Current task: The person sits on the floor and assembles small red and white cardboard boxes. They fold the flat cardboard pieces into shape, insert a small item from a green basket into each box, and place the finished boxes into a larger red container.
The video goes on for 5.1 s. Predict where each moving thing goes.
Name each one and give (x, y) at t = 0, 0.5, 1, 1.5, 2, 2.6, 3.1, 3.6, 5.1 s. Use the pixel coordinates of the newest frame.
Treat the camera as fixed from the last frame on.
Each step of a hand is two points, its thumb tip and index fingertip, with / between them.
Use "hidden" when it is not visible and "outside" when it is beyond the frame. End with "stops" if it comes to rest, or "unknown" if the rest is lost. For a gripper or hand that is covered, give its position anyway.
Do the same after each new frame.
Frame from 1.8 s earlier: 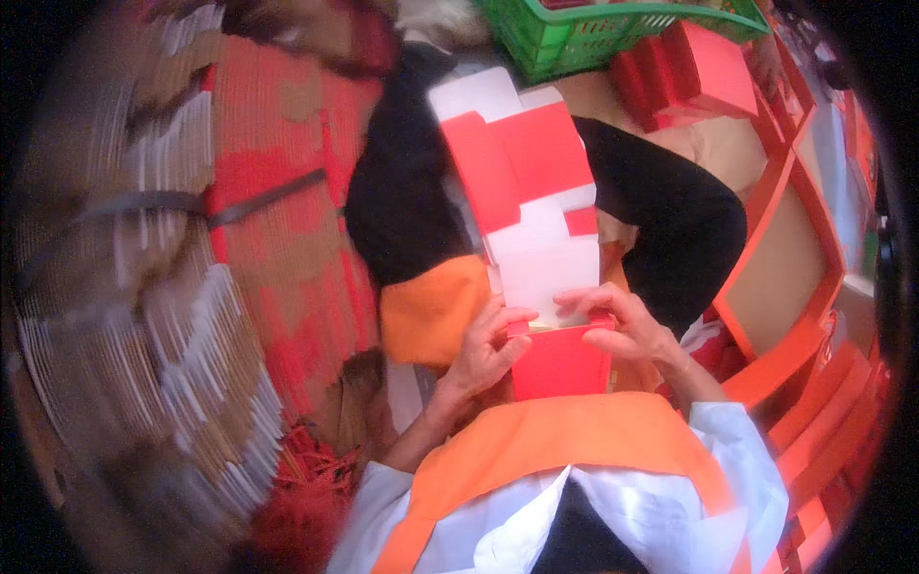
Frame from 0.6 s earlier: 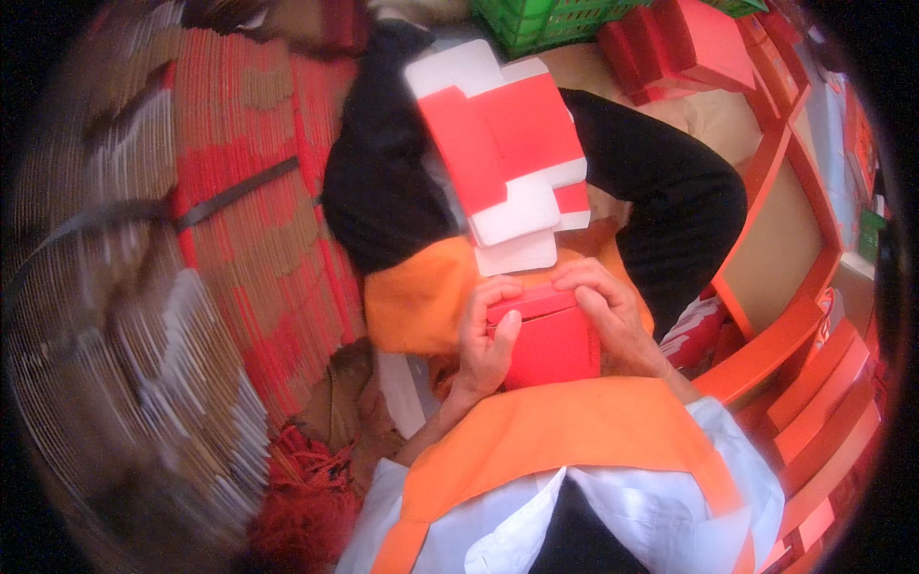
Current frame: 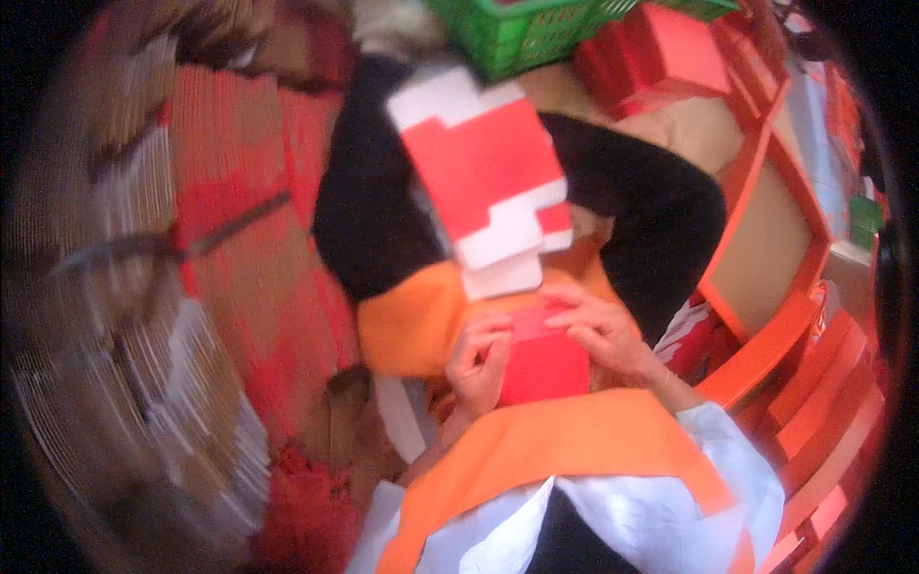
red and white cardboard box: (543, 356) (711, 55) (686, 39) (686, 39) hidden hidden hidden hidden hidden
red and white cardboard box: (482, 165) (482, 165) (477, 168) (464, 170) (535, 201) (483, 243) (529, 347) (532, 343) (433, 198)
left hand: (506, 337)/(504, 341) (442, 215)/(423, 199) (469, 202)/(417, 185) (415, 209)/(436, 211) (494, 240)/(490, 231) (474, 289)/(469, 272) (493, 335)/(490, 309) (509, 325)/(496, 311) (374, 231)/(371, 216)
right hand: (568, 331)/(553, 325) (781, 93)/(756, 67) (564, 202)/(565, 155) (543, 225)/(525, 220) (560, 239)/(542, 216) (592, 328)/(577, 280) (559, 332)/(566, 318) (560, 308)/(558, 286) outside

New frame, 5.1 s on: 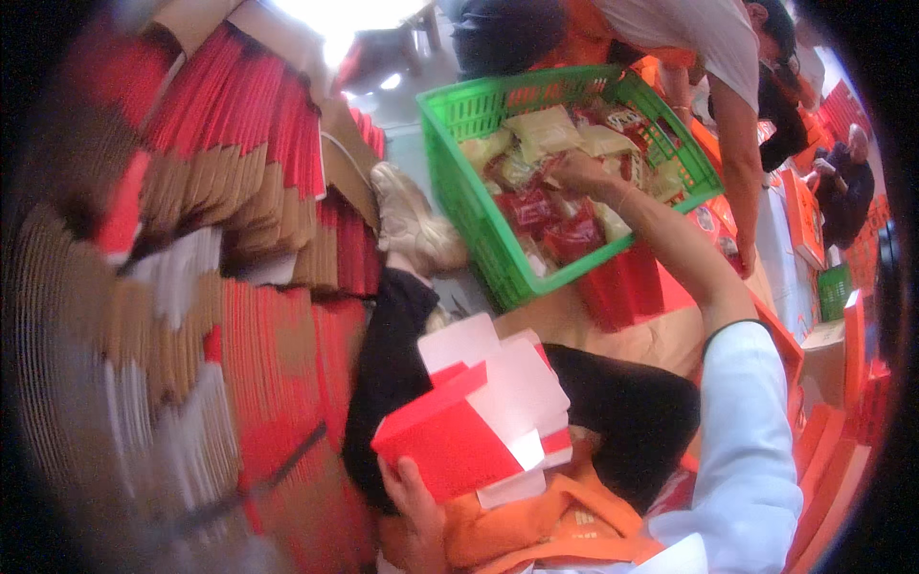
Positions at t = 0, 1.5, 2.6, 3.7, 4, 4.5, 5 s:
red and white cardboard box: (457, 438) (471, 492) (528, 573) (548, 568) (595, 531) (727, 312) hidden
red and white cardboard box: (534, 387) (534, 387) (534, 387) (534, 387) (534, 387) (479, 399) (484, 405)
small wrapped snack packet: (557, 172) (515, 506) hidden hidden hidden hidden hidden
left hand: (400, 462)/(389, 439) (471, 465)/(450, 444) (494, 562)/(489, 555) (517, 561)/(519, 558) (515, 530)/(516, 514) (473, 435)/(423, 419) (462, 438)/(426, 425)
right hand: (543, 170)/(549, 170) (535, 534)/(538, 509) (542, 552)/(547, 531) (566, 549)/(556, 550) (628, 492)/(617, 478) (754, 344)/(746, 324) (703, 321)/(696, 302)

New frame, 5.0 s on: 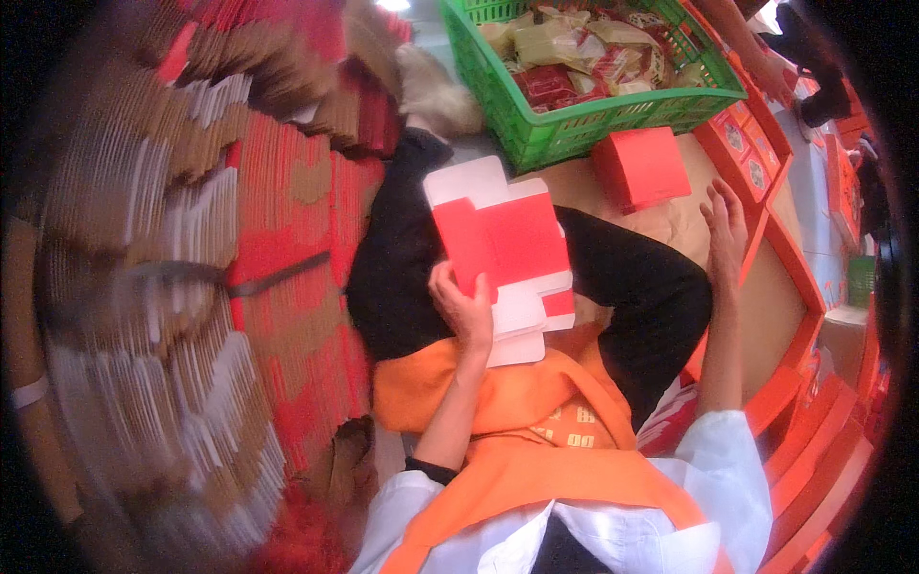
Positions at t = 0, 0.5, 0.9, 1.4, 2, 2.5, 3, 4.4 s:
red and white cardboard box: (503, 247) (500, 241) (503, 244) (505, 258) (508, 274) (501, 274) (523, 367) (536, 422)
left hand: (478, 278)/(445, 259) (481, 269)/(455, 252) (469, 244)/(468, 243) (468, 283)/(482, 281) (469, 287)/(478, 287) (494, 296)/(488, 283) (514, 398)/(497, 352) (511, 391)/(509, 387)
right hand: (721, 197)/(715, 181) (534, 250)/(530, 236) (541, 261)/(530, 254) (561, 278)/(540, 277) (563, 287)/(546, 273) (513, 320)/(501, 317) (546, 359)/(552, 295) (564, 372)/(554, 380)

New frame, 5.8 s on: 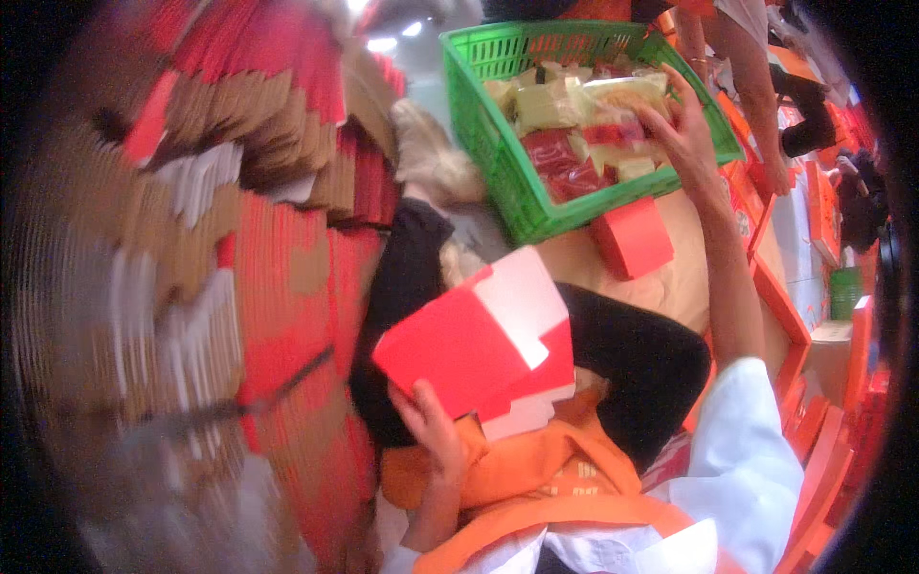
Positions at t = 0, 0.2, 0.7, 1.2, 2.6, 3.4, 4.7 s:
red and white cardboard box: (459, 349) (478, 360) (507, 401) (547, 500) (554, 503) (661, 244) (661, 244)
red and white cardboard box: (538, 373) (538, 373) (538, 373) (538, 373) (538, 373) (513, 353) (523, 380)
small wrapped snack packet: (620, 103) (577, 293) hidden hidden hidden hidden hidden
left hand: (417, 381)/(404, 363) (438, 390)/(417, 368) (477, 419)/(445, 398) (519, 479)/(512, 447) (521, 482)/(520, 476) (498, 355)/(440, 338) (482, 400)/(489, 393)
right hand: (640, 114)/(657, 74) (606, 279)/(627, 202) (576, 420)/(581, 377) (573, 476)/(562, 459) (573, 473)/(561, 467) (718, 246)/(718, 229) (563, 387)/(544, 377)

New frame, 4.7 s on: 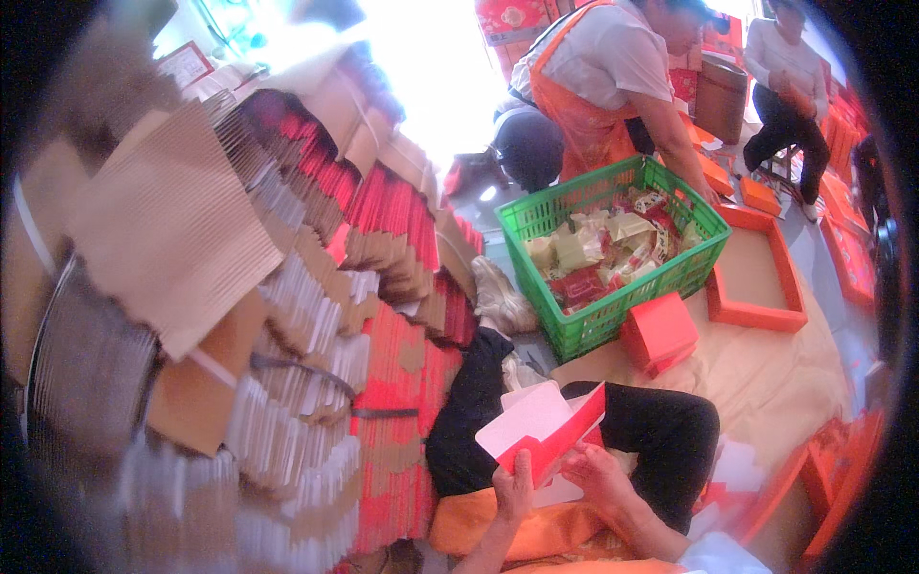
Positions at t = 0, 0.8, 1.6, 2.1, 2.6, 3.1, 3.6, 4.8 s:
red and white cardboard box: (549, 433) (546, 435) (567, 432) (561, 433) (564, 501) (570, 531) (571, 526) (572, 533)
left hand: (517, 446)/(526, 448) (496, 445)/(503, 465) (517, 420)/(523, 448) (545, 444)/(539, 437) (545, 496)/(534, 484) (547, 516)/(541, 503) (552, 509)/(548, 497) (570, 527)/(561, 498)
right hand: (590, 451)/(576, 448) (592, 463)/(581, 459) (596, 452)/(582, 436) (551, 474)/(556, 454) (589, 466)/(589, 439) (584, 499)/(581, 496) (581, 492)/(579, 483) (579, 504)/(573, 503)

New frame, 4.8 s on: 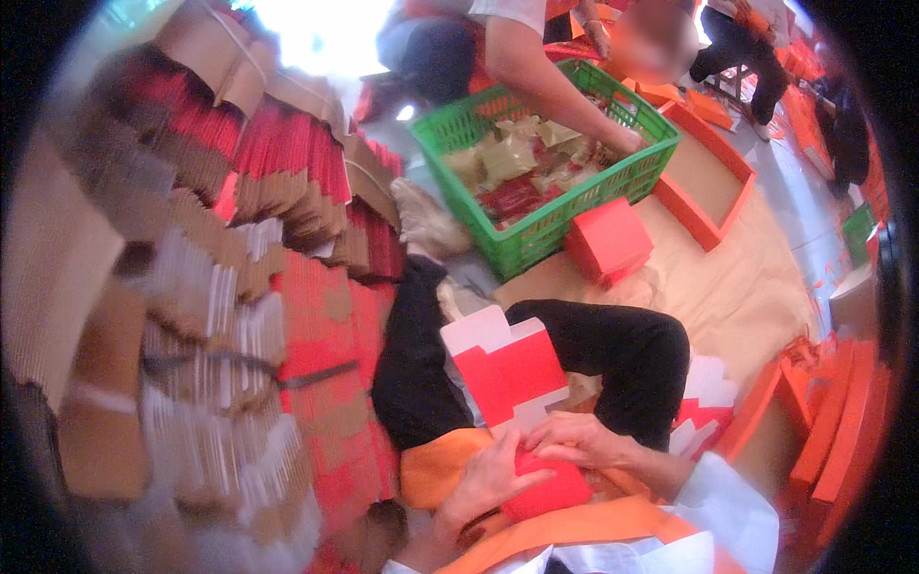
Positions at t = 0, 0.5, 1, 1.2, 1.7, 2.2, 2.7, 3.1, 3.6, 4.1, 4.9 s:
red and white cardboard box: (546, 481) (454, 386) (450, 378) (452, 377) (439, 367) (457, 386) (538, 454) (534, 484) (529, 483) (526, 483) (535, 488)
small wrapped snack packet: (507, 158) (507, 158) (507, 158) (494, 171) (487, 201) (480, 348) (523, 427) (528, 463) hidden hidden hidden
left hand: (542, 470)/(525, 438) (407, 399)/(400, 390) (408, 394)/(406, 387) (412, 393)/(411, 383) (403, 389)/(393, 382) (418, 408)/(417, 393) (486, 465)/(475, 434) (507, 474)/(504, 466) (511, 467)/(501, 458) (504, 464)/(498, 452) (508, 475)/(509, 468)
right hand: (547, 449)/(540, 447) (516, 160)/(523, 151) (509, 166)/(523, 136) (496, 167)/(509, 148) (520, 190)/(517, 164) (535, 353)/(524, 316) (559, 437)/(546, 402) (556, 463)/(560, 456) (548, 455)/(545, 440) (547, 447)/(537, 445) (561, 465)/(545, 463)

